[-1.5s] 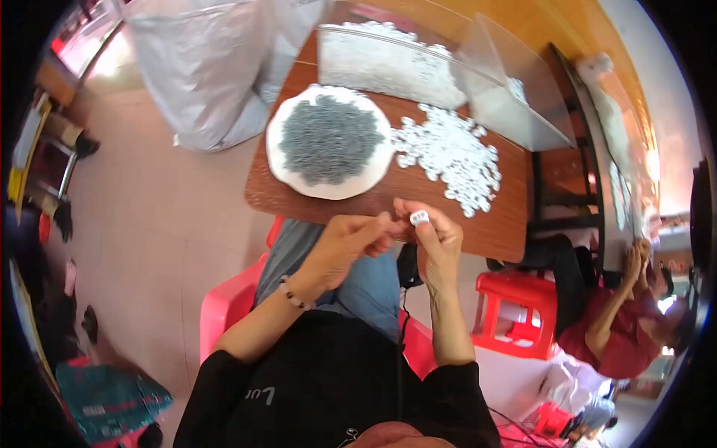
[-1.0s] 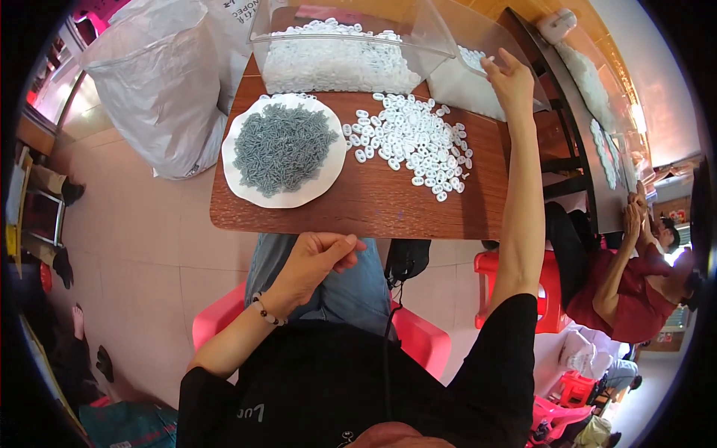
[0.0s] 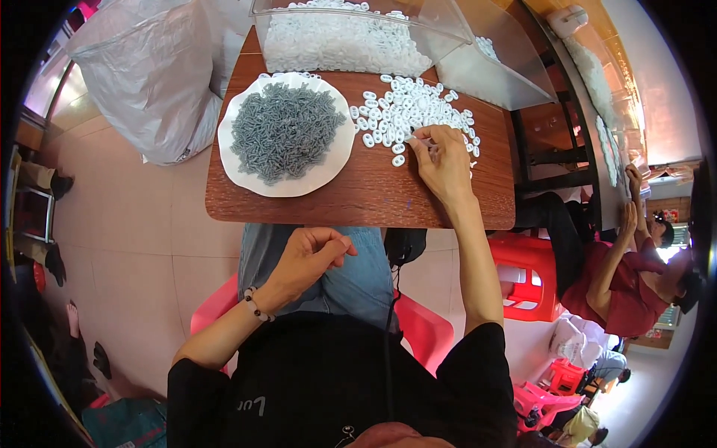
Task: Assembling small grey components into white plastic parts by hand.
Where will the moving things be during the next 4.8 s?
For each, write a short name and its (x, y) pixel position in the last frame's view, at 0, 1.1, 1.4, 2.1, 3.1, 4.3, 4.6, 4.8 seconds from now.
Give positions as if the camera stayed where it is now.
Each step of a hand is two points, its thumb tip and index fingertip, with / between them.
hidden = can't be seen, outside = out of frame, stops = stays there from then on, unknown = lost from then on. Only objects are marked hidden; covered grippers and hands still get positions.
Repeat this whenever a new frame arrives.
white oval two-hole plastic shell: hidden (364, 139) (368, 138) (359, 169) stops
small grey spring: hidden hidden hidden hidden hidden (300, 144) (309, 155) (314, 163)
left hand: (347, 240)/(351, 255) (349, 239)/(354, 255) (348, 235)/(353, 251) (343, 233)/(349, 245) (289, 180)/(292, 171) (290, 144)/(295, 149) (287, 146)/(294, 155) (288, 150)/(296, 154)
right hand: (417, 142)/(423, 138) (369, 147)/(377, 133) (380, 140)/(384, 135) (370, 164)/(374, 157) (318, 135)/(322, 133) (311, 127)/(307, 127) (301, 140)/(302, 142) (305, 152)/(308, 147)

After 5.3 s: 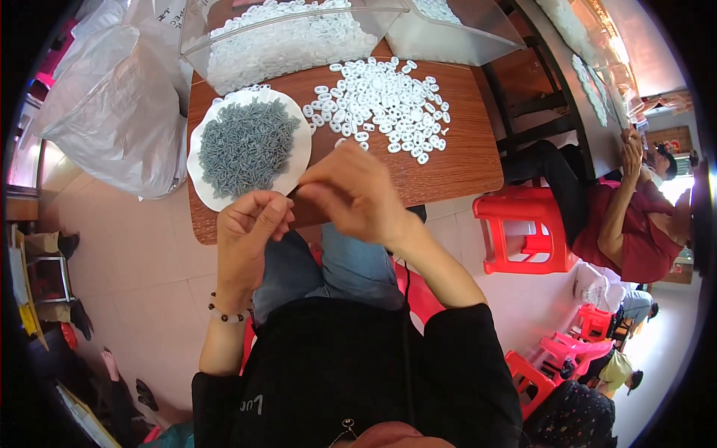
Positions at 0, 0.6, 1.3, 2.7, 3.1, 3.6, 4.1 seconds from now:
small grey spring: (292, 194) hidden hidden (325, 216) (324, 213) stops
left hand: (278, 201)/(289, 203) (314, 236)/(319, 238) (309, 237)/(315, 240) (323, 216)/(325, 216) (321, 217)/(323, 216) (316, 213)/(322, 208) (318, 213)/(325, 209)
right hand: (311, 196)/(308, 189) (391, 131)/(397, 126) (373, 125)/(373, 118) (342, 230)/(335, 223) (333, 230)/(332, 223) (332, 218)/(332, 209) (338, 218)/(339, 212)

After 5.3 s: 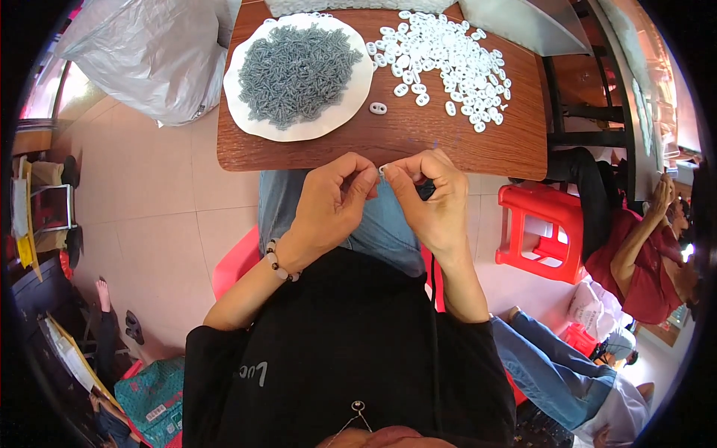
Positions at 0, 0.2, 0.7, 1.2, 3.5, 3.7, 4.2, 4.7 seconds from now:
white oval two-hole plastic shell: (379, 109) (379, 109) (379, 109) (379, 109) (406, 136) (409, 149) (414, 155) (410, 163)
white plastic cord lock insert: (383, 169) (382, 169) (381, 169) (392, 161) (447, 155) (444, 159) (430, 167) (427, 169)
small grey spring: (379, 171) (378, 171) (378, 171) (385, 162) (439, 153) (435, 156) (425, 164) hidden
left hand: (374, 173)/(372, 181) (375, 174)/(373, 181) (376, 175)/(374, 181) (368, 156)/(383, 174) (406, 137)/(406, 134) (407, 146)/(414, 145) (412, 156)/(417, 152) (410, 162)/(413, 159)
right hand: (391, 172)/(395, 171) (389, 172)/(394, 174) (388, 174)/(396, 175) (398, 161)/(395, 165) (455, 157)/(447, 156) (453, 161)/(446, 162) (443, 164)/(433, 170) (436, 168)/(429, 171)

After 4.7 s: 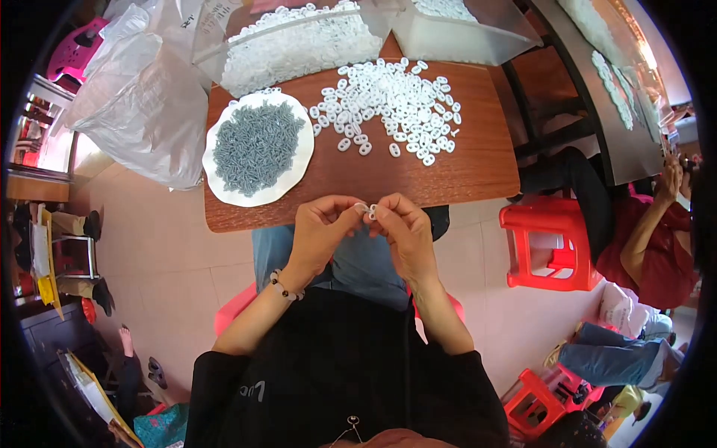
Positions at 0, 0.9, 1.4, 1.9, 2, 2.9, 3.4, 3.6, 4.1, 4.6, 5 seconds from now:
white oval two-hole plastic shell: (361, 208) (334, 225) (357, 207) (340, 181) (336, 176) (348, 175) (348, 176) (349, 177) (349, 179) (352, 189) (352, 189)
white plastic cord lock insert: (373, 212) (392, 206) (385, 205) (378, 180) (373, 175) (362, 186) (360, 186) (359, 185) (358, 188) (358, 200) (362, 200)
small grey spring: hidden hidden (377, 211) (370, 202) (369, 200) (355, 182) (354, 182) hidden hidden hidden hidden
left hand: (359, 208)/(365, 204) (334, 228)/(334, 223) (353, 209)/(358, 202) (334, 183)/(344, 184) (328, 177)/(341, 178) (336, 172)/(346, 180) (336, 175)/(347, 181) (337, 177)/(348, 181) (336, 181)/(346, 183) (342, 192)/(353, 197) (340, 194)/(355, 199)
right hand: (382, 208)/(377, 212) (400, 204)/(390, 195) (395, 203)/(391, 201) (387, 179)/(384, 176) (382, 173)/(379, 170) (368, 178)/(371, 185) (365, 179)/(370, 187) (364, 180)/(369, 186) (359, 186)/(355, 175) (362, 201)/(336, 181) (364, 202)/(344, 183)

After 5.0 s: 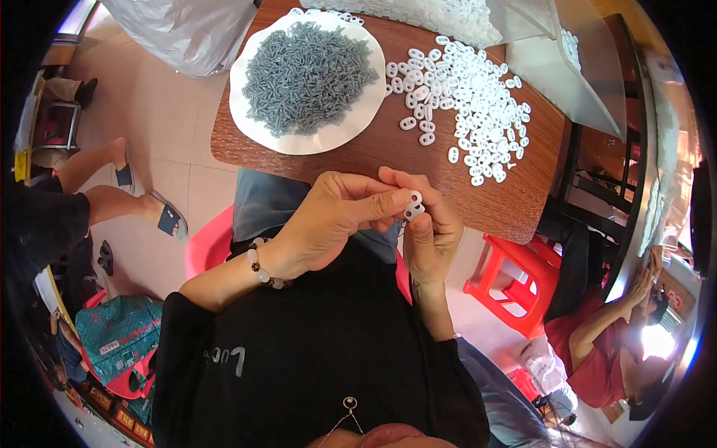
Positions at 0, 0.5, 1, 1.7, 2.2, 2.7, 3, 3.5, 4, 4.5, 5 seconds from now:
white oval two-hole plastic shell: (413, 199) (413, 195) (412, 197) (412, 206) (412, 208) (410, 209) (408, 209) (409, 208) (406, 208) (411, 175) (411, 159)
left hand: (396, 195)/(405, 203) (396, 195)/(409, 197) (398, 199)/(410, 200) (400, 206)/(410, 206) (399, 207)/(409, 207) (397, 207)/(404, 213) (398, 210)/(404, 214) (397, 206)/(404, 211) (397, 205)/(405, 210) (396, 174)/(410, 183) (392, 154)/(409, 165)
right hand: (420, 220)/(399, 176) (424, 216)/(408, 172) (420, 216)/(400, 170) (419, 221)/(394, 186) (415, 222)/(392, 187) (420, 222)/(389, 186) (417, 223)/(387, 189) (411, 222)/(390, 187) (408, 219)/(386, 189) (423, 187)/(394, 152) (442, 167)/(396, 132)

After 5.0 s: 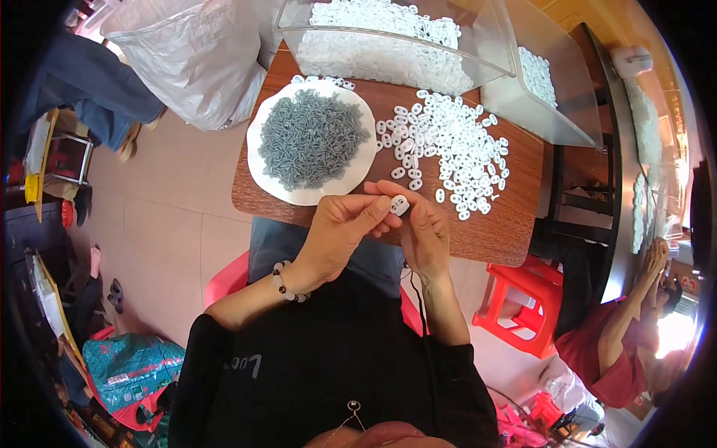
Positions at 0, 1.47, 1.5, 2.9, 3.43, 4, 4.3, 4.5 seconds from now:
white oval two-hole plastic shell: (399, 205) (407, 208) (406, 210) (386, 218) (390, 222) stops
left hand: (383, 202)/(398, 209) (398, 209)/(408, 216) (398, 209)/(408, 217) (374, 222)/(381, 226) (376, 228)/(384, 231) (382, 234)/(386, 236) stops
right hand: (424, 208)/(385, 183) (428, 216)/(396, 196) (428, 218)/(396, 198) (408, 226)/(384, 209) (397, 230)/(381, 209) (399, 233)/(379, 212) (406, 230)/(376, 212) (408, 229)/(375, 213)

